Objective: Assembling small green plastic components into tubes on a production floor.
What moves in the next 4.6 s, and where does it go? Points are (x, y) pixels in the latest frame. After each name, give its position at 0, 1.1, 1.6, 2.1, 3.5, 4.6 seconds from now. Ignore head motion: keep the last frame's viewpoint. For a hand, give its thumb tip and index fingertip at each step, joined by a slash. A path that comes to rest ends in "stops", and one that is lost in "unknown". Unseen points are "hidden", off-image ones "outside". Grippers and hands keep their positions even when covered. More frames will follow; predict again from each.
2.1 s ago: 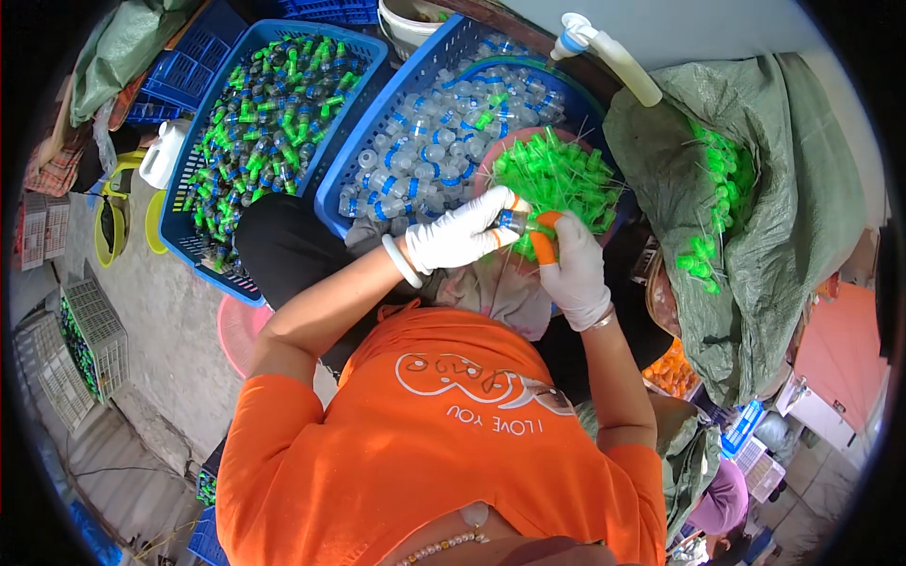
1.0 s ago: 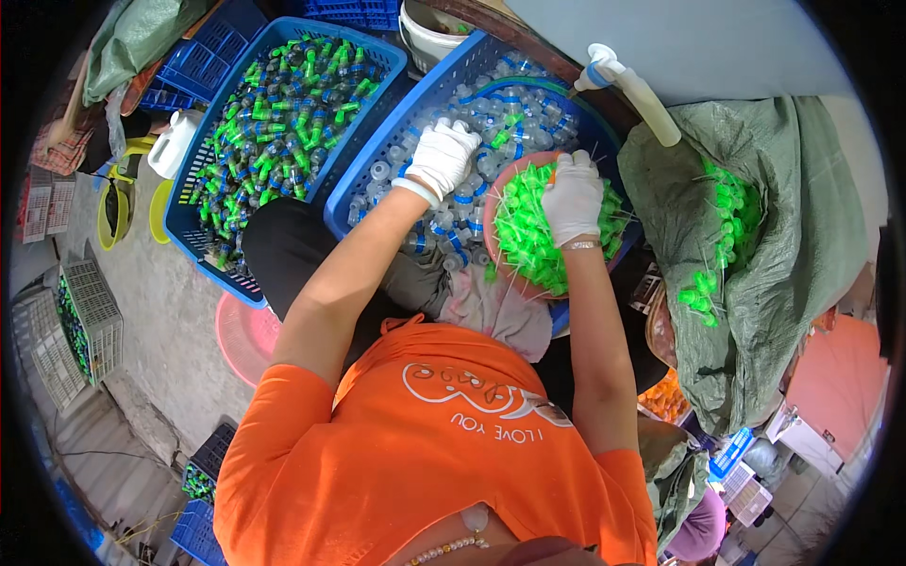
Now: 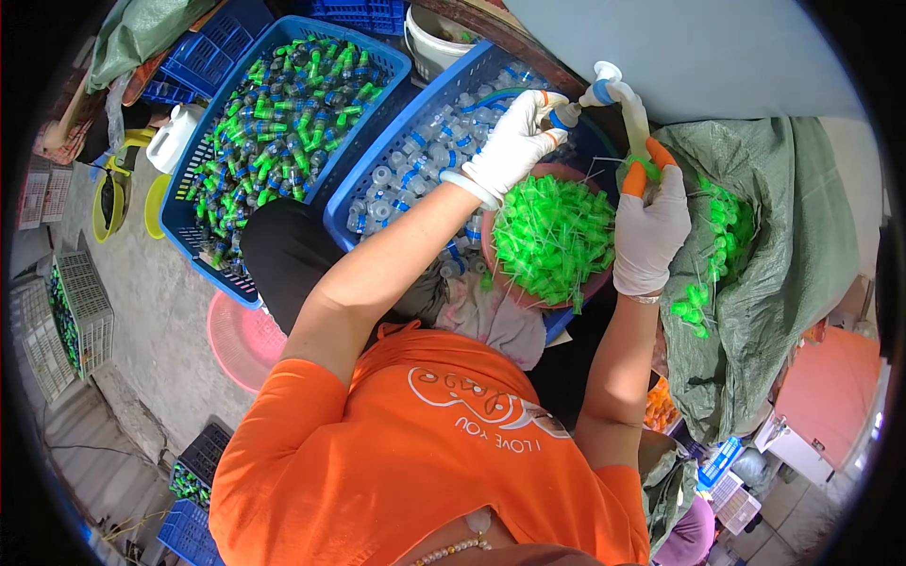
small clear bottle with blue label: (562, 117) (558, 183) (547, 227) (528, 244) hidden hidden
green cap with thin tube: (640, 170) (594, 193) (579, 236) (555, 257) hidden hidden
green cap with thin tube: hidden hidden hidden hidden (573, 215) (641, 168)
left hand: (564, 133)/(570, 106) (558, 209)/(573, 181) (547, 241)/(558, 213) (527, 261)/(539, 240) (464, 148)/(473, 133) unknown
right hand: (636, 173)/(649, 147) (592, 194)/(600, 181) (571, 235)/(571, 228) (551, 259)/(557, 250) (567, 222)/(577, 204) (635, 165)/(646, 144)

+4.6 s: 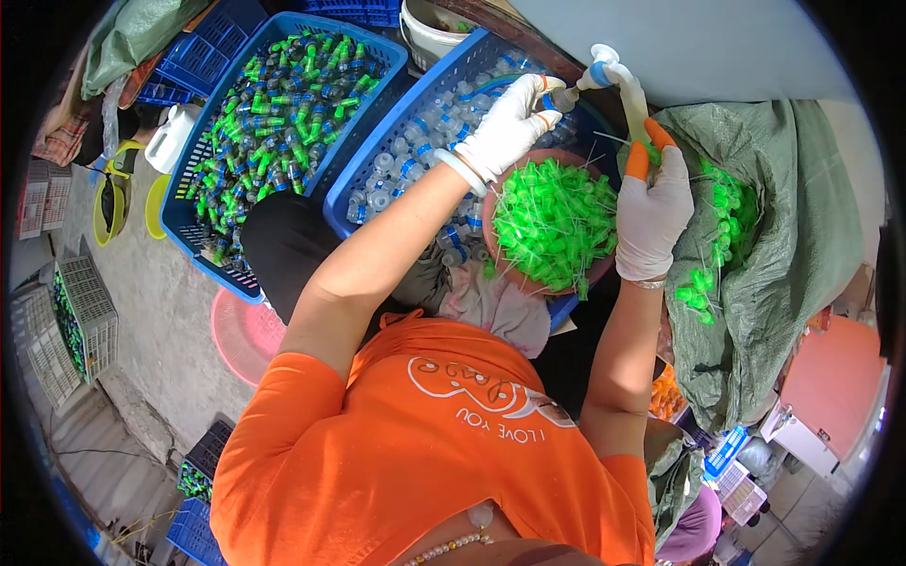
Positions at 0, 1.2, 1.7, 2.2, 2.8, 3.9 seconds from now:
small clear bottle with blue label: hidden (531, 201) (495, 236) hidden hidden hidden
green cap with thin tube: (641, 151) (562, 208) (521, 243) hidden hidden hidden
small clear bottle with blue label: hidden hidden hidden hidden (512, 103) (562, 101)
green cap with thin tube: hidden hidden hidden hidden (600, 185) (653, 158)
white tap with long lever: (633, 102) (652, 105) (652, 105) (652, 105) (652, 105) (637, 103)
right hand: (636, 148)/(646, 127) (557, 210)/(559, 198) (514, 258)/(522, 241) (560, 200)/(564, 174) (584, 190)/(597, 176) (644, 156)/(654, 130)

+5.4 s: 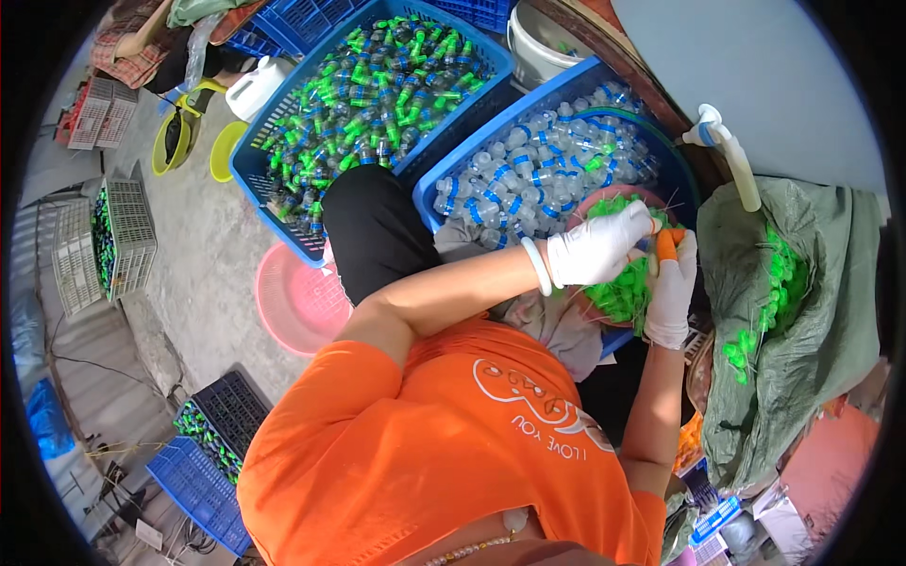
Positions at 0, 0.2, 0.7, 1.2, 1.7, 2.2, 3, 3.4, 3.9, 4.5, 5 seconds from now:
small clear bottle with blue label: (644, 241) (632, 232) (590, 262) (451, 139) hidden hidden hidden hidden hidden hidden hidden
green cap with thin tube: (665, 235) (655, 244) (611, 277) (476, 143) hidden hidden hidden hidden hidden hidden hidden
small clear bottle with blue label: hidden hidden hidden hidden hidden (648, 146) (658, 145) (656, 145) (644, 164) (622, 237) (580, 234)
green cap with thin tube: hidden hidden hidden hidden hidden (721, 224) (725, 219) (722, 218) (720, 220) (651, 229) (607, 248)
left hand: (636, 254)/(653, 226) (624, 248)/(645, 222) (583, 278)/(599, 259) (463, 157)/(476, 136) (562, 182)/(574, 171) (653, 160)/(660, 136) (656, 167)/(661, 137) (654, 163)/(662, 139) (635, 172)/(646, 152) (621, 258)/(634, 230) (582, 250)/(596, 224)
right hand: (665, 237)/(667, 229) (645, 244)/(643, 235) (607, 279)/(611, 268) (618, 262)/(627, 252) (632, 250)/(640, 227) (711, 215)/(729, 207) (719, 216)/(732, 197) (715, 215)/(727, 196) (709, 215)/(735, 196) (636, 240)/(644, 235) (604, 253)/(614, 241)

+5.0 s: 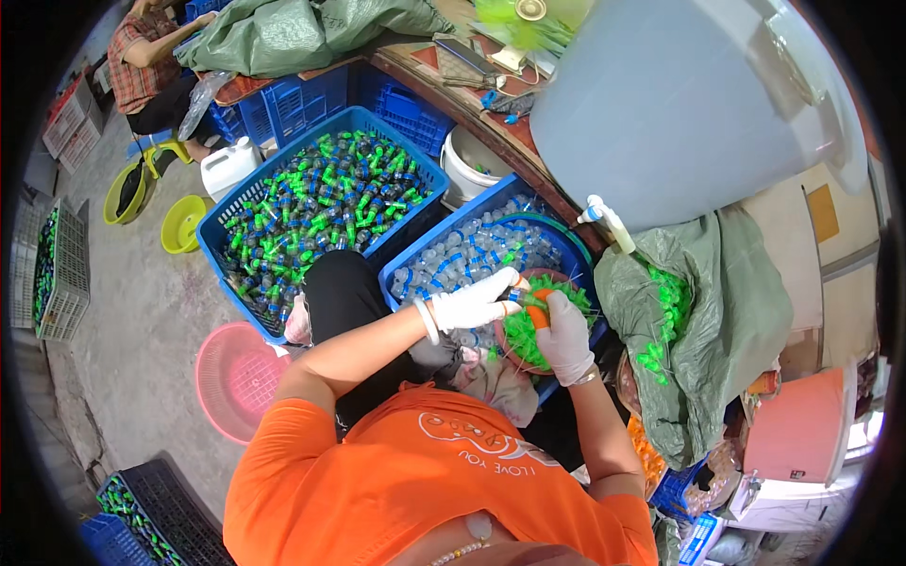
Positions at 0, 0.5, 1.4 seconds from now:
left hand: (518, 306)/(526, 287) (407, 177)/(397, 157) (436, 203)/(427, 198)
right hand: (535, 305)/(540, 295) (514, 174)/(511, 162) (528, 97)/(519, 84)

